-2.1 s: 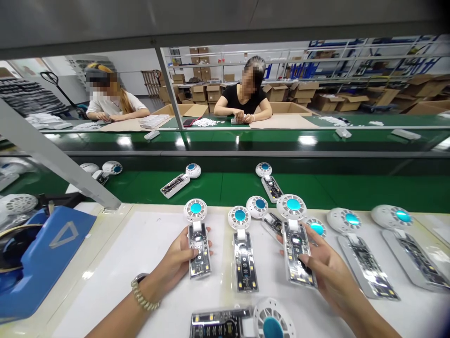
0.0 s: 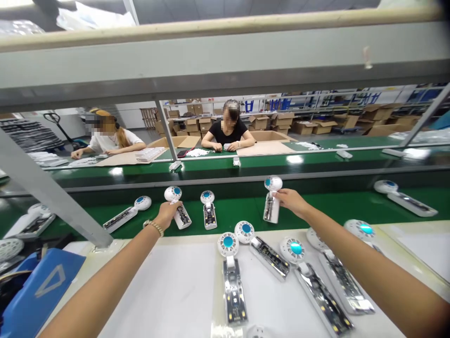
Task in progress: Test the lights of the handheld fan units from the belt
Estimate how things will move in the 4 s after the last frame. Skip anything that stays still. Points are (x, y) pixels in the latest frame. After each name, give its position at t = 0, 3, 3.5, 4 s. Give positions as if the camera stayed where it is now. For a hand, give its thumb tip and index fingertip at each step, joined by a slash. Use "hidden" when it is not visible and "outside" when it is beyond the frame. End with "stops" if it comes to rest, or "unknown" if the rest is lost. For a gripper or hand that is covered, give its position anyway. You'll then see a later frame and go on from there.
white handheld fan with blue center: (178, 208) (42, 223) stops
white handheld fan with blue center: (272, 199) (148, 210) stops
white handheld fan with blue center: (209, 209) (175, 250) (175, 249) (172, 260)
left hand: (185, 199)/(181, 204) (184, 258)/(180, 240) (185, 257)/(181, 240) (173, 237)/(185, 244)

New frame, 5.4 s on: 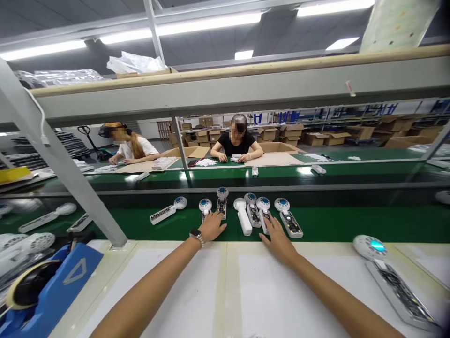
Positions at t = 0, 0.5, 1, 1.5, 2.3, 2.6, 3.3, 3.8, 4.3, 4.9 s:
white handheld fan with blue center: (205, 210) (176, 211) stops
white handheld fan with blue center: (265, 214) (233, 217) stops
white handheld fan with blue center: (288, 217) (288, 217) (280, 214) (297, 231) (256, 247) (261, 245) (255, 245) (256, 249) (263, 226) (210, 206)
white handheld fan with blue center: hidden hidden (270, 313) (254, 212) (229, 210) stops
white handheld fan with blue center: hidden hidden outside (266, 211) (163, 203) stops
right hand: (263, 233)/(265, 219) (300, 254)/(303, 240) (277, 218)/(274, 218) (308, 232)/(298, 227) (259, 260)/(249, 255) (258, 260)/(247, 253) (256, 265)/(246, 252) (256, 265)/(246, 255) (263, 242)/(258, 231) (328, 256)/(327, 246)

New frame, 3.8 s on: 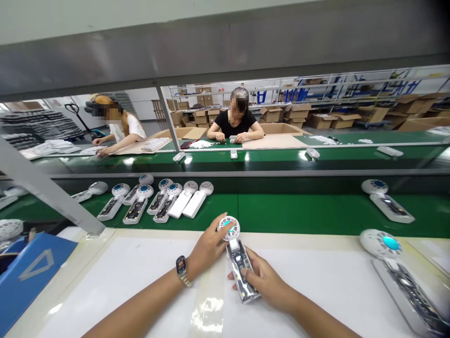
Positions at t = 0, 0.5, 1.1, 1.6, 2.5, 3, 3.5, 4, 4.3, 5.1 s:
white handheld fan with blue center: (238, 258) (248, 229) (81, 198) stops
white handheld fan with blue center: (399, 277) (399, 277) (399, 277) (325, 252) (277, 239) (257, 234) (244, 251) (244, 251) (245, 250) (245, 256)
left hand: (225, 239)/(234, 223) (231, 243)/(229, 215) (234, 250)/(240, 240) (236, 252)/(245, 240) (234, 251)/(243, 239) (235, 251)/(242, 235) (231, 243)/(234, 218) (231, 246)/(242, 226) (231, 245)/(243, 225) (252, 205)/(241, 222)
right hand: (241, 266)/(233, 250) (252, 237)/(248, 222) (328, 253)/(327, 240) (310, 243)/(311, 245) unknown

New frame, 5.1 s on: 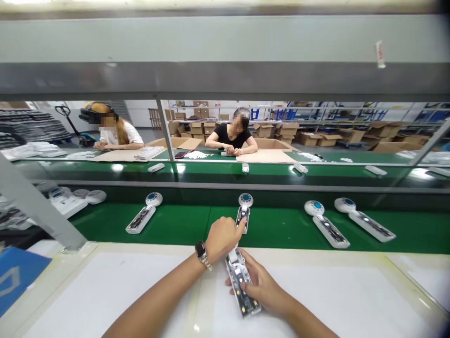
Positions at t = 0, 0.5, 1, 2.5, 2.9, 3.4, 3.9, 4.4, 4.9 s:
white handheld fan with blue center: (239, 272) (234, 271) (230, 272) stops
right hand: (242, 284)/(235, 248) (244, 294)/(232, 248) (241, 288)/(232, 250) (241, 287)/(233, 251) (242, 287)/(233, 250) (241, 290)/(232, 251) (241, 287)/(234, 251) (242, 287)/(233, 251) (242, 284)/(236, 250)

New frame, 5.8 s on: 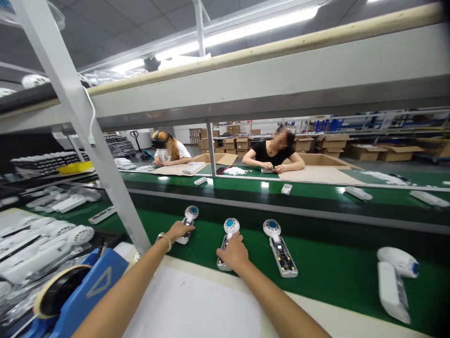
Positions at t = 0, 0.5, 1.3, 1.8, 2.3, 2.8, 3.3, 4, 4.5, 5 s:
white handheld fan with blue center: (187, 225) (247, 272) (286, 286) (297, 289) (294, 288) (295, 291) (294, 292) (292, 294) (254, 241) (235, 239)
white handheld fan with blue center: (228, 244) (306, 287) (327, 302) (338, 305) (337, 306) (337, 308) (337, 308) (337, 316) (278, 251) (268, 248)
white handheld fan with blue center: (280, 247) (280, 247) (280, 247) (280, 247) (280, 247) (280, 247) (280, 247) (280, 247) (280, 247) (178, 222)
left hand: (194, 223)/(191, 228) (252, 262)/(247, 259) (276, 293)/(268, 271) (278, 295)/(269, 270) (277, 295)/(269, 269) (278, 303)/(269, 269) (280, 304)/(269, 270) (276, 294)/(270, 271) (245, 219)/(242, 225) (184, 214)/(182, 215)
right hand: (220, 249)/(229, 235) (300, 277)/(292, 268) (311, 303)/(299, 283) (313, 306)/(299, 281) (310, 306)/(298, 280) (312, 314)/(300, 279) (312, 315)/(301, 280) (315, 320)/(301, 286) (280, 236)/(279, 234) (274, 258)/(281, 253)

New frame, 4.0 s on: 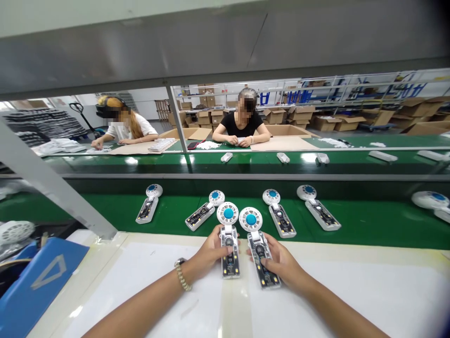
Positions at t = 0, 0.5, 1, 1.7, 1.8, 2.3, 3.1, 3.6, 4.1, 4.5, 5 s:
white handheld fan with blue center: (229, 240) (202, 204) (183, 205) stops
white handheld fan with blue center: (259, 248) (220, 208) (211, 207) stops
white handheld fan with blue center: (148, 204) (148, 204) (133, 202) (238, 239) (238, 241) (239, 241) (237, 239) (237, 240) (238, 239) (238, 239) (230, 242)
white handheld fan with blue center: (278, 212) (278, 212) (241, 211) (264, 243) (261, 242) (263, 242) (262, 242) (262, 242) (262, 242) (263, 242) (259, 257)
left hand: (234, 245)/(231, 229) (210, 190)/(209, 196) (148, 195)/(146, 196) (242, 245)/(238, 231) (243, 248)/(238, 232) (245, 247)/(241, 230) (244, 246)/(240, 230) (245, 252)/(240, 230) (245, 252)/(240, 231) (245, 253)/(242, 232) (230, 208)/(240, 222)
right hand: (262, 256)/(256, 235) (242, 200)/(243, 199) (238, 219)/(244, 214) (260, 243)/(259, 229) (260, 244)/(258, 229) (261, 243)/(259, 226) (260, 244)/(258, 227) (260, 250)/(258, 227) (260, 250)/(258, 227) (260, 250)/(258, 227) (259, 216)/(246, 233)

